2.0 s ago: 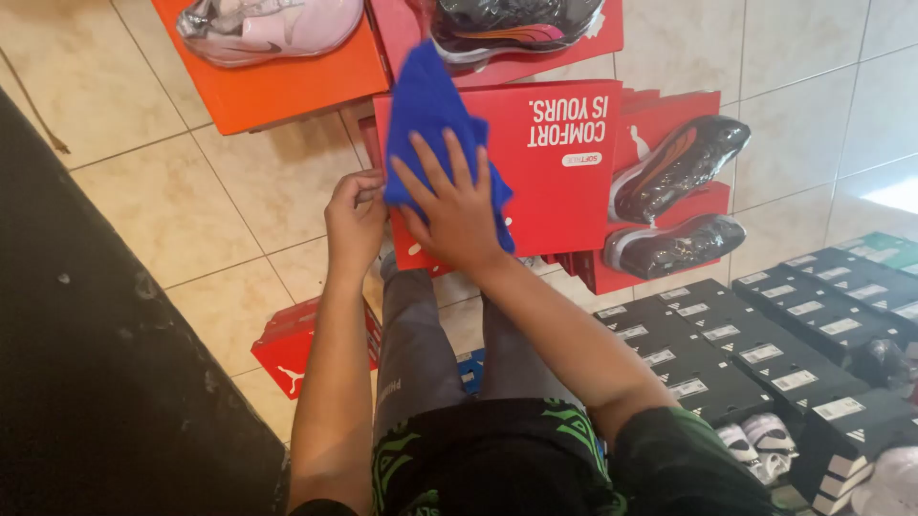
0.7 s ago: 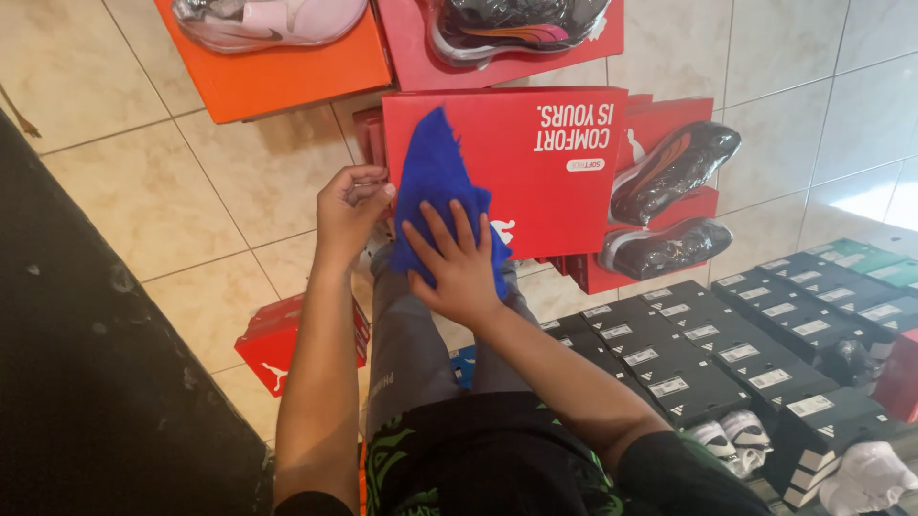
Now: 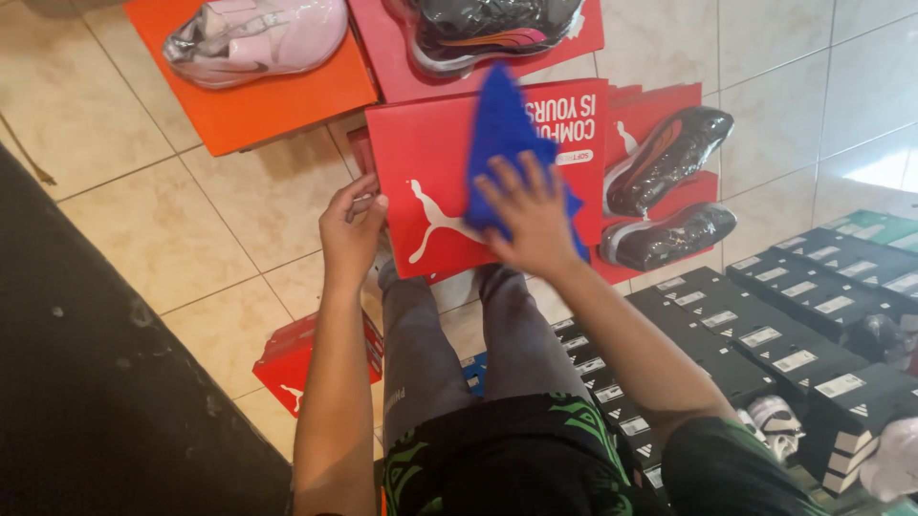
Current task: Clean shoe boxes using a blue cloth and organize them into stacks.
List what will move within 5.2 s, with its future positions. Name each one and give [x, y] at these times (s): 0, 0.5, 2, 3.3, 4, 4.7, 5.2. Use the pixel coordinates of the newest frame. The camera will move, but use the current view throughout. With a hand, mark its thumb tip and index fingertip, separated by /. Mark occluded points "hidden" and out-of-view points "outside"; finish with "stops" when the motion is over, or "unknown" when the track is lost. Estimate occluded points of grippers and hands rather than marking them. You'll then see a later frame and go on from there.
blue cloth: [514, 155] [491, 154] [616, 151] [605, 202] [616, 191] [428, 119] [451, 112]
left hand: [382, 198]/[370, 174] [377, 192]/[369, 167] [426, 183]/[384, 155] stops
right hand: [486, 230]/[476, 179] [456, 235]/[453, 183] [608, 120]/[591, 112] [599, 165]/[577, 174] [599, 198]/[628, 162] [371, 92]/[401, 109] [389, 85]/[433, 102]

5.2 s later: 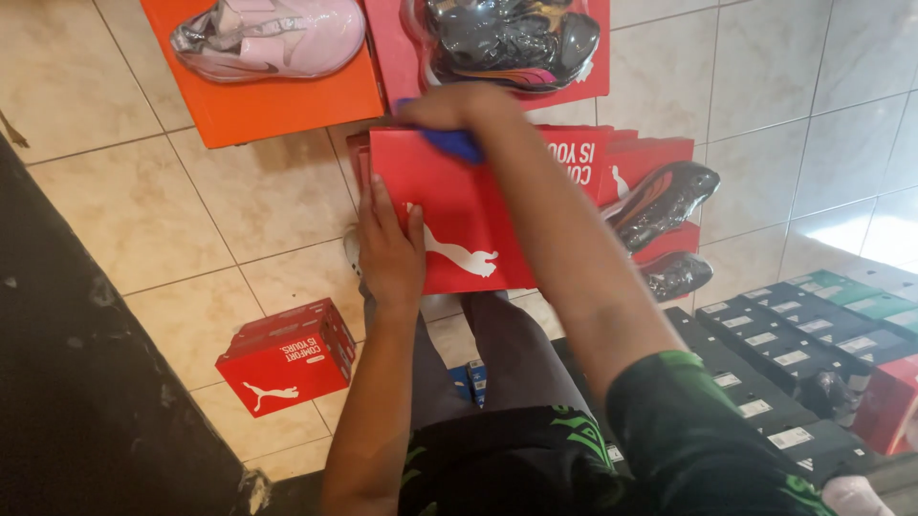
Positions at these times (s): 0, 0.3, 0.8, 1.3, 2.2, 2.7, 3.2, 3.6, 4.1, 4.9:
blue cloth: [448, 139] [484, 144] [407, 152] [586, 151] [502, 143] [555, 145] [394, 156] [568, 141] [446, 151] [478, 131]
left hand: [415, 205]/[376, 179] [415, 209]/[376, 182] [413, 211]/[380, 182] [415, 216]/[378, 184] [417, 215]/[380, 185] [413, 214]/[375, 180] [413, 213]/[376, 181] [407, 212]/[370, 176] [410, 214]/[372, 179] [391, 218]/[373, 181]
right hand: [388, 109]/[430, 126] [434, 116]/[458, 112] [350, 111]/[387, 126] [545, 123]/[564, 142] [444, 131]/[468, 130] [493, 141]/[528, 136] [329, 141]/[373, 135] [504, 135]/[544, 134] [384, 128]/[423, 124] [438, 201]/[438, 143]

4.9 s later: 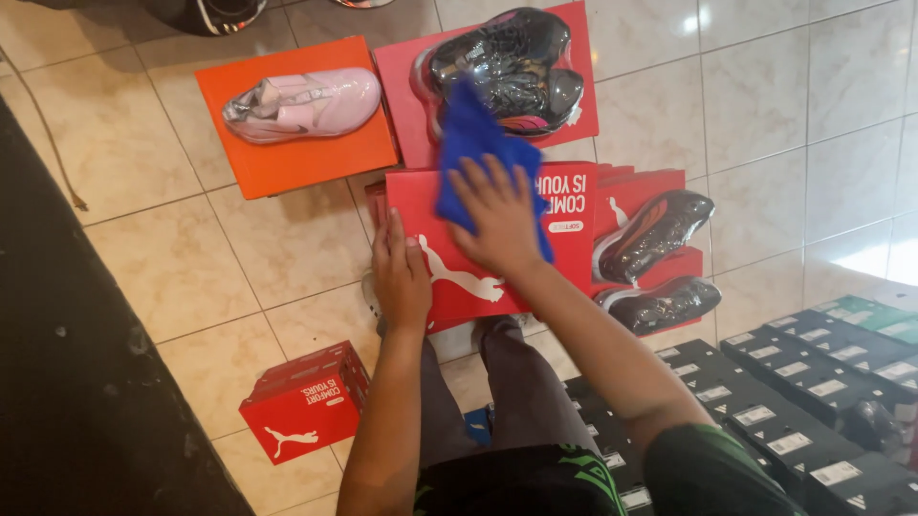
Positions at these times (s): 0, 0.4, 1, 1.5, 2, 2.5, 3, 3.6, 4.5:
blue cloth: [485, 161] [511, 207] [496, 242] [439, 208] [435, 208] [435, 234] [436, 246] [444, 206] [578, 165]
red Puma shoe box with white lettering: [492, 241] [492, 241] [487, 232] [504, 229] [509, 227] [507, 226] [507, 229] [501, 222] [494, 199]
left hand: [409, 239]/[393, 207] [399, 239]/[396, 207] [389, 238]/[386, 211] [417, 232]/[410, 211] [402, 241]/[415, 230] [402, 237]/[408, 216] [406, 234]/[383, 198] [398, 240]/[391, 212] [396, 221]/[385, 194]
right hand: [452, 224]/[450, 171] [471, 274]/[469, 221] [470, 305]/[459, 256] [414, 266]/[398, 217] [423, 279]/[402, 228] [410, 300]/[403, 245] [405, 305]/[405, 256] [420, 269]/[407, 217] [566, 149]/[602, 109]

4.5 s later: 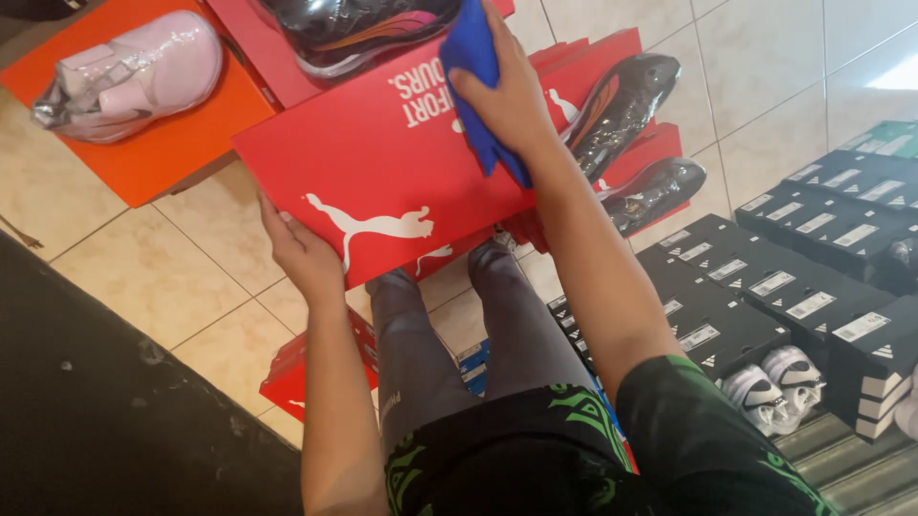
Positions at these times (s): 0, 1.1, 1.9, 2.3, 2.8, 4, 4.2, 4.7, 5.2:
blue cloth: [478, 89] [544, 109] [494, 147] [358, 175] [289, 150] [293, 161] [331, 143] [437, 80] [318, 148]
red Puma shoe box with white lettering: [390, 158] [412, 163] [409, 172] [416, 178] [411, 178] [426, 185] [423, 184] [418, 178] [410, 198]
left hand: [280, 216]/[258, 187] [332, 206]/[272, 192] [317, 218]/[280, 194] [414, 230]/[372, 191] [299, 185]/[273, 159] [304, 183]/[255, 164] [314, 113]/[306, 130] [443, 53]/[442, 75] [371, 194]/[327, 156]
right hand: [455, 73]/[489, 3] [521, 58]/[497, 81] [464, 219]/[479, 157] [447, 152]/[422, 110] [399, 170]/[419, 86] [404, 181]/[426, 100] [402, 184]/[426, 106] [453, 160]/[458, 144] [444, 167]/[441, 135]

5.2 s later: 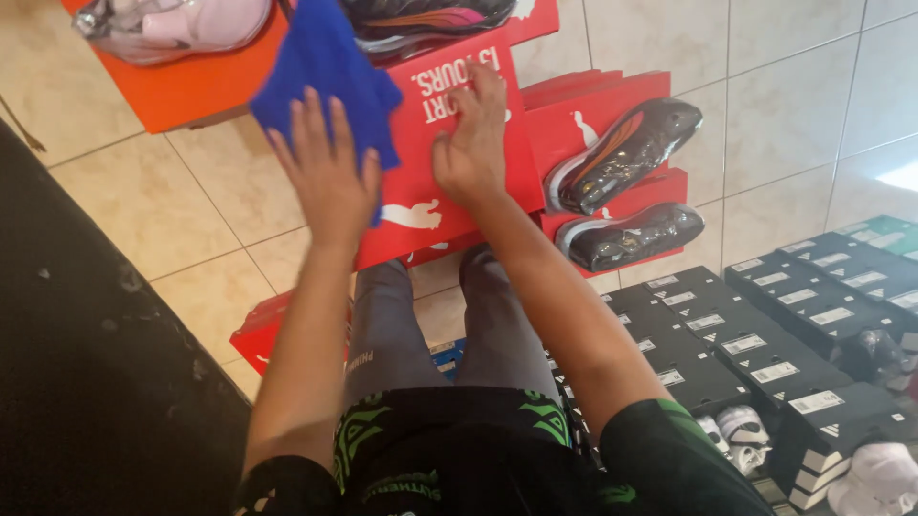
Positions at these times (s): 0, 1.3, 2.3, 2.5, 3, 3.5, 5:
blue cloth: [330, 89] [632, 174] [398, 319] [475, 269] [498, 271] [475, 290] [389, 314]
red Puma shoe box with white lettering: [409, 155] [405, 215] [426, 243] [414, 271] [416, 261] [428, 238] [420, 247]
left hand: [373, 148]/[337, 98] [252, 326]/[232, 267] [343, 323]/[349, 296] [331, 341]/[337, 305] [335, 329]/[344, 296] [345, 313]/[352, 287] [333, 321]/[341, 296]
right hand: [450, 134]/[451, 98] [619, 184]/[619, 114] [408, 366]/[383, 333] [457, 310]/[448, 261] [484, 316]/[467, 267] [475, 333]/[447, 299] [370, 356]/[352, 317]

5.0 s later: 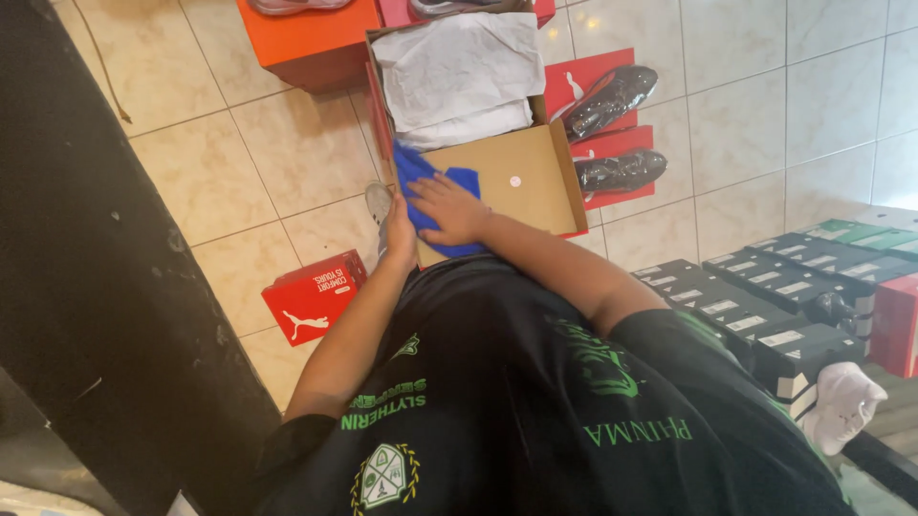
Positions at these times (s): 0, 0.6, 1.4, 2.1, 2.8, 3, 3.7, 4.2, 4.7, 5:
blue cloth: [438, 201] [448, 182] [465, 198] [576, 189] [563, 182] [587, 205] [531, 248] [468, 278] [425, 283] [427, 275]
red Puma shoe box with white lettering: [470, 136] [467, 136] [466, 137] [466, 101] [474, 120] [436, 175] [404, 263] [384, 273] [370, 283] [381, 290]
left hand: [397, 194]/[399, 188] [400, 190]/[402, 185] [399, 186]/[403, 183] [397, 147]/[398, 157] [419, 157]/[411, 154] [373, 222]/[364, 214] [354, 307]/[352, 300] [373, 305]/[395, 313] [385, 317]/[387, 315] [388, 327]/[390, 328]
right hand: [419, 235]/[407, 202] [435, 222]/[426, 189] [459, 237]/[450, 213] [542, 165]/[545, 150] [545, 146]/[552, 134] [569, 161]/[551, 167] [472, 246]/[477, 219] [434, 266]/[438, 249] [392, 285]/[403, 267] [399, 278]/[410, 253]

